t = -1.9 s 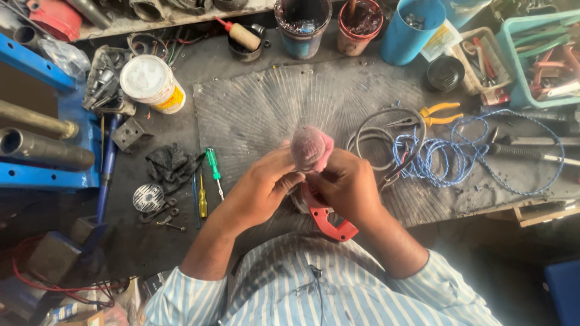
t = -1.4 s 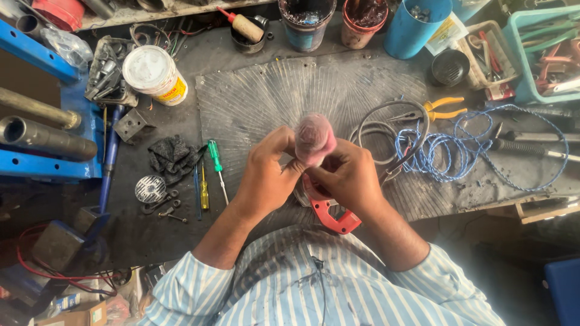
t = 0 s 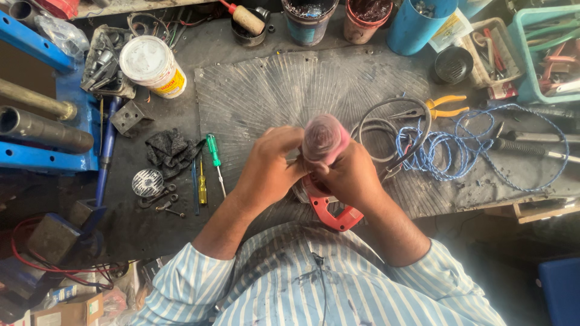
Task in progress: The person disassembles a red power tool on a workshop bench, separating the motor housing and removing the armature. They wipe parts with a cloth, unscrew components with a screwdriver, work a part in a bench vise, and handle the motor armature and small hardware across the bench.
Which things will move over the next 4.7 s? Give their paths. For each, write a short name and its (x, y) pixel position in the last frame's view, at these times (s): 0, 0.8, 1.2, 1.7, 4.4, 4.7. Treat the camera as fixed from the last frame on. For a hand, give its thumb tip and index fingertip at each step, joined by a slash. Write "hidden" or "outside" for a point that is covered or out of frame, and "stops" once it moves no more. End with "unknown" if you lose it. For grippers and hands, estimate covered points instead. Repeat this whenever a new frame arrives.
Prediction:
long screwdriver with pink wrapped handle: (322, 148) (323, 153) (313, 152) (317, 156) hidden (273, 171)
left hand: (325, 165)/(315, 146) (318, 168)/(305, 155) (323, 174)/(309, 154) (321, 179)/(306, 151) unknown
right hand: (314, 165)/(314, 157) (315, 172)/(315, 163) (313, 177)/(310, 171) (312, 174)/(314, 163) (289, 185)/(293, 174) (298, 186)/(304, 172)

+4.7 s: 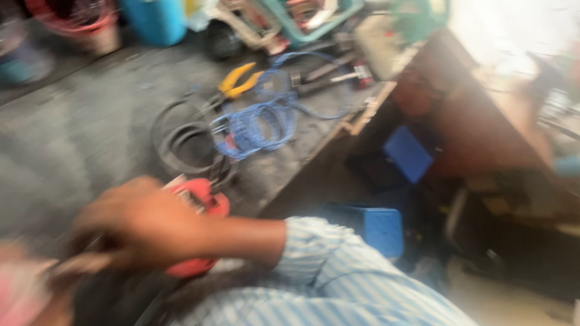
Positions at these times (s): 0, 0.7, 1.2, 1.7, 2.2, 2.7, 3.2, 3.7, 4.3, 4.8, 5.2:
long screwdriver with pink wrapped handle: (27, 285) (215, 129) (210, 100) (237, 78) (212, 105) (118, 242) (36, 239) (168, 184) (93, 194) (131, 171) (133, 156)
red motor housing with handle and cord: (198, 213) (198, 213) (198, 213) (198, 213) (198, 213) (198, 213) (198, 213) (196, 176) (230, 188) (260, 152) (272, 114)
left hand: (95, 257)/(69, 239) (28, 235)/outside (85, 225)/(77, 218) (85, 218)/(89, 218) outside outside (0, 280)/(23, 256) (146, 230)/(149, 222) (75, 245)/(48, 224) (104, 208)/(95, 195) (186, 169)/(179, 158)
right hand: (87, 273)/(88, 247) (87, 224)/(57, 219) (57, 221)/(35, 213) (86, 191)/(79, 170) (162, 210)/(142, 189) (116, 283)/(73, 271) (158, 215)/(191, 154) (168, 194)/(192, 151) (235, 188)/(242, 162) (272, 152)/(265, 134) (294, 91)/(267, 90)

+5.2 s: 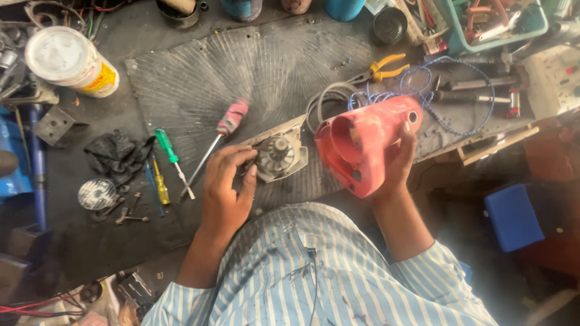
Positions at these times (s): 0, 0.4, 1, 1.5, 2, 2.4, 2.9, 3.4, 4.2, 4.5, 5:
red motor housing with handle and cord: (367, 143) (399, 139) (393, 138) (387, 138) (384, 127) (375, 48) (307, 49) (313, 54) stops
metal gear case with base plate: (276, 154) (275, 153) (264, 157) (262, 159) (266, 155) (272, 152) (280, 147) (290, 160) (304, 151) (306, 147) (304, 154)
motor armature with fan: (279, 151) (276, 152) (263, 157) (260, 159) (264, 154) (270, 152) (278, 147) (279, 152) (311, 170) (314, 166) (318, 172)
left hand: (254, 167)/(252, 154) (316, 144)/(315, 130) (318, 131)/(311, 114) (318, 130)/(305, 117) (313, 127)/(307, 116) (316, 130)/(313, 120) (320, 127)/(310, 117) (320, 132)/(309, 117) (352, 145)/(345, 154) (350, 133)/(344, 143) (350, 131)/(343, 140)
right hand: (407, 128)/(374, 115) (411, 122)/(392, 111) (423, 107)/(412, 112) (423, 103)/(419, 110) (431, 98)/(386, 98) (425, 34)/(417, 2) (314, 51)/(341, 7) (317, 154)/(325, 126) (327, 123)/(310, 121) (331, 118)/(316, 114) (328, 116)/(317, 115)

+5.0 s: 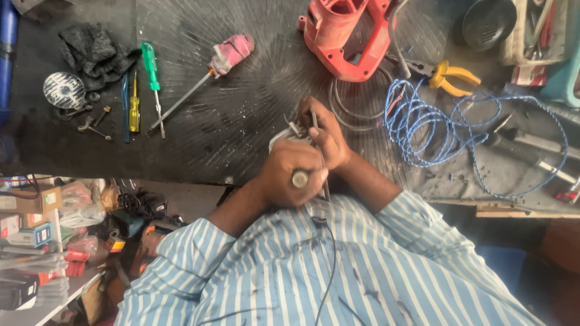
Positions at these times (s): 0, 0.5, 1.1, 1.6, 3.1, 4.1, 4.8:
metal gear case with base plate: (299, 138) (305, 137) (300, 142) (298, 140) (304, 147) (202, 73) outside
motor armature with fan: (298, 169) (298, 167) (298, 188) (299, 187) (206, 141) hidden (113, 141)
left hand: (323, 168)/(310, 174) (323, 165)/(312, 173) (326, 192)/(315, 195) (324, 182)/(314, 190) (196, 148)/(182, 113) (105, 132)/(29, 53) (104, 54)/outside
right hand: (311, 133)/(305, 122) (316, 136)/(312, 122) (315, 146)/(311, 130) (314, 147)/(309, 130) (307, 147)/(314, 130) (151, 211)/(151, 117) (209, 205)/(219, 186)

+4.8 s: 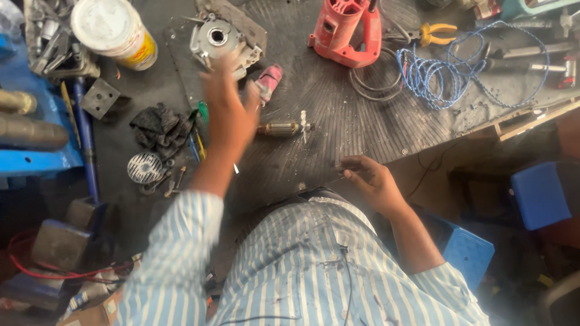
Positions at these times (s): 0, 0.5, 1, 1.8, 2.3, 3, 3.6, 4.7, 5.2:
motor armature with fan: (283, 129) (303, 121) (378, 109) (378, 125) (343, 152) (337, 169) (337, 160) (349, 161) (341, 169)
black cloth rag: (161, 129) (161, 129) (161, 129) (145, 102) (318, 155) (310, 174) (298, 164) (315, 171) (292, 168)
left hand: (265, 67)/(235, 22) (297, 126)/(310, 102) (377, 107)/(366, 108) (193, 77)/(176, 74) (336, 144)/(327, 123) (315, 160)/(314, 142) (312, 152)/(313, 134) (326, 166)/(326, 165) (295, 157)/(303, 145)
right hand: (341, 170)/(337, 157) (341, 141)/(341, 127) (380, 132)/(358, 108) (364, 145)/(360, 137) (343, 171)/(339, 153) (326, 187)/(319, 169) (335, 172)/(338, 148) (344, 162)/(342, 143) (333, 171)/(335, 152)

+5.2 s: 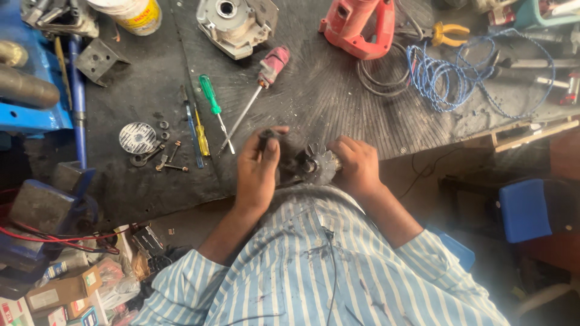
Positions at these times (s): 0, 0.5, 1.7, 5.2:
motor armature with fan: (331, 163) (310, 172) (308, 168) (389, 89)
black cloth rag: (285, 158) (288, 175) (258, 167) (299, 104)
left hand: (285, 147)/(295, 136) (296, 171)/(292, 156) (268, 139)/(281, 119) (335, 119)/(327, 108)
right hand: (323, 164)/(326, 146) (309, 179)/(306, 158) (312, 171)/(316, 153) unknown

